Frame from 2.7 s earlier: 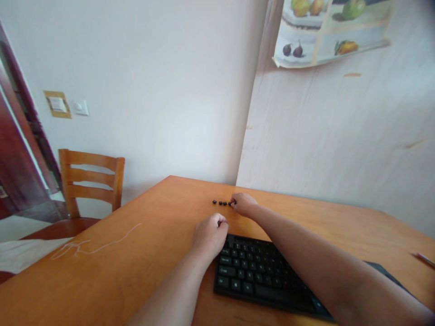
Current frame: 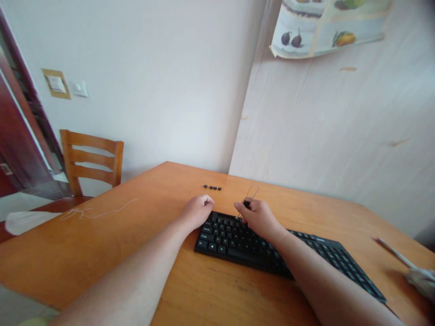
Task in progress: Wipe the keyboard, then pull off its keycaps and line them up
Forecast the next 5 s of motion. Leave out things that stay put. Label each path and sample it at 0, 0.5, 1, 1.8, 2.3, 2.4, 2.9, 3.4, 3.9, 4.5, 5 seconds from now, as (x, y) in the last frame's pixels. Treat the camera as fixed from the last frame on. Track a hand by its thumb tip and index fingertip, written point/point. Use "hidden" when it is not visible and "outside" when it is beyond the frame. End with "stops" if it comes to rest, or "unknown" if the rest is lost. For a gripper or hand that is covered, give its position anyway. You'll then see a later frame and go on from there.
black keycap: hidden hidden hidden hidden hidden hidden (235, 219) (237, 216) (231, 210) (229, 210) (227, 211)
left hand: (211, 206)/(214, 207) (211, 206)/(214, 207) (212, 205)/(214, 208) (217, 208)/(221, 210) (219, 211)/(223, 212) (220, 211)/(224, 212) (220, 213)/(224, 215) (220, 214)/(224, 215) (229, 214)/(231, 210) (231, 213)/(227, 212) (230, 212)/(227, 210)
right hand: (236, 204)/(243, 216) (235, 205)/(242, 217) (234, 208)/(239, 218) (234, 208)/(239, 218) (234, 209)/(239, 219) (232, 210)/(238, 219) (238, 209)/(243, 218) (241, 203)/(245, 214) (236, 199)/(239, 209) (231, 202)/(234, 210) (229, 205)/(230, 210)

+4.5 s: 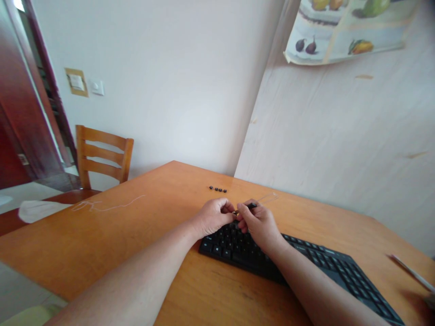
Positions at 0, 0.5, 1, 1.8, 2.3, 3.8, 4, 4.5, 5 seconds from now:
wire keycap puller with black handle: (251, 206) (248, 208) (251, 207) (247, 214) (253, 204) (234, 189) (234, 189) (240, 185) (285, 222)
black keycap: (235, 213) (233, 213) (232, 215) (232, 210) (241, 202) (229, 192) stops
left hand: (237, 216)/(234, 214) (237, 215)/(234, 212) (234, 216)/(231, 206) (230, 207)/(229, 203) (213, 201)/(213, 205) (214, 202)/(214, 206) stops
right hand: (239, 204)/(240, 213) (236, 207)/(237, 213) (238, 204)/(236, 204) (236, 212)/(233, 213) (244, 205)/(243, 206) (231, 194)/(230, 194) (231, 194)/(230, 194) (234, 188)/(234, 191) (272, 220)/(270, 219)

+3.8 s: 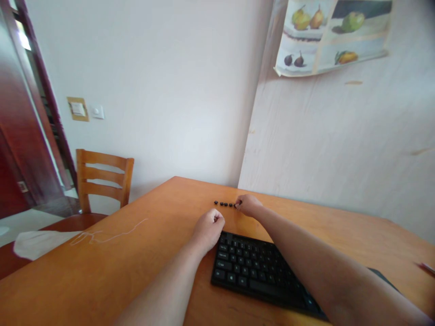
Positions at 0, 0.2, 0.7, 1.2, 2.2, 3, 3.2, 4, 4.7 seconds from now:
black keyboard: (294, 276) (294, 276) (294, 276) (294, 276) (292, 264) (284, 252) stops
wire keycap puller with black handle: (240, 202) (240, 202) (246, 197) (301, 237) (292, 250) (278, 238) (279, 238) (281, 237) (324, 209)
left hand: (222, 220)/(222, 223) (222, 220)/(222, 223) (222, 219)/(222, 223) (225, 221)/(224, 224) (225, 224)/(224, 223) (217, 205)/(219, 213) (215, 205)/(218, 213) (219, 205)/(219, 215) (207, 182)/(211, 189)
right hand: (238, 207)/(237, 207) (238, 207)/(237, 207) (240, 202)/(241, 204) (287, 236)/(283, 234) (281, 250)/(278, 241) (270, 238)/(269, 232) (270, 238)/(269, 231) (273, 238)/(270, 230) (307, 204)/(295, 207)

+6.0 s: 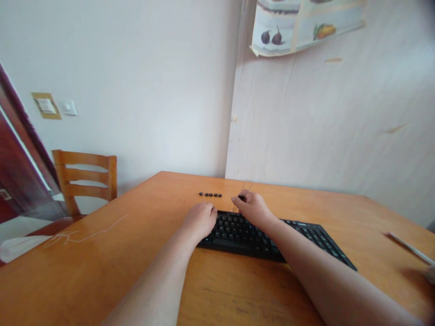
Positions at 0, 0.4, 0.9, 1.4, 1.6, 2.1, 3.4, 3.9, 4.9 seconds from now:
right hand: (234, 199)/(238, 205) (233, 201)/(238, 207) (233, 203)/(237, 208) (232, 204)/(236, 208) (231, 205)/(234, 209) (232, 204)/(237, 209) (234, 205)/(238, 211) (230, 207)/(232, 211) (238, 202)/(241, 209)

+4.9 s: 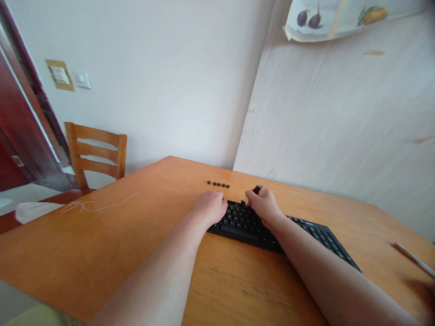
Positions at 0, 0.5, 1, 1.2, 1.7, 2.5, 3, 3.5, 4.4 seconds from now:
wire keycap puller with black handle: (256, 190) (256, 186) (254, 186) (247, 194) (252, 189) (240, 184) (238, 185) (238, 185) (262, 182)
black keycap: (243, 202) (240, 193) (234, 192) (234, 192) (240, 186) (233, 187) stops
left hand: (226, 201)/(223, 206) (237, 194)/(237, 189) (235, 194)/(233, 189) (235, 192)/(233, 187) (217, 185)/(219, 185) (211, 189)/(214, 190) stops
right hand: (247, 194)/(249, 200) (245, 184)/(247, 190) (244, 184)/(240, 181) (238, 193)/(235, 191) (242, 190)/(241, 189) (236, 189)/(235, 189) (234, 190)/(233, 188) (234, 190)/(233, 189) (250, 185)/(252, 188)

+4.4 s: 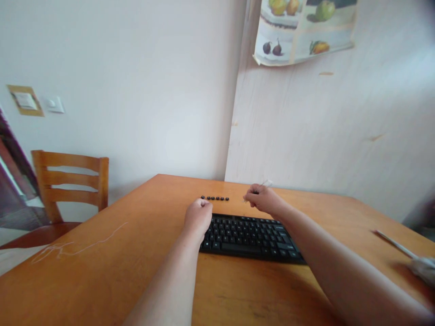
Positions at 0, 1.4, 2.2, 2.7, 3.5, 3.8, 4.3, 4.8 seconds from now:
wire keycap puller with black handle: (256, 192) (247, 206) (249, 204) (253, 203) (252, 197) (250, 197) (243, 207) (248, 195)
black keycap: hidden hidden (243, 218) (245, 218) (236, 206) (233, 208) (230, 208) (238, 199)
left hand: (209, 207)/(212, 208) (211, 208)/(213, 209) (221, 211)/(222, 211) (223, 216)/(223, 217) (236, 209)/(235, 205) (235, 209)/(231, 206) (232, 208)/(227, 201) (212, 202)/(211, 199)
right hand: (245, 197)/(247, 199) (241, 209)/(246, 215) (244, 206)/(248, 212) (247, 206)/(250, 213) (242, 194)/(245, 204) (239, 195)/(240, 202) (235, 211)/(231, 208) (241, 200)/(240, 201)

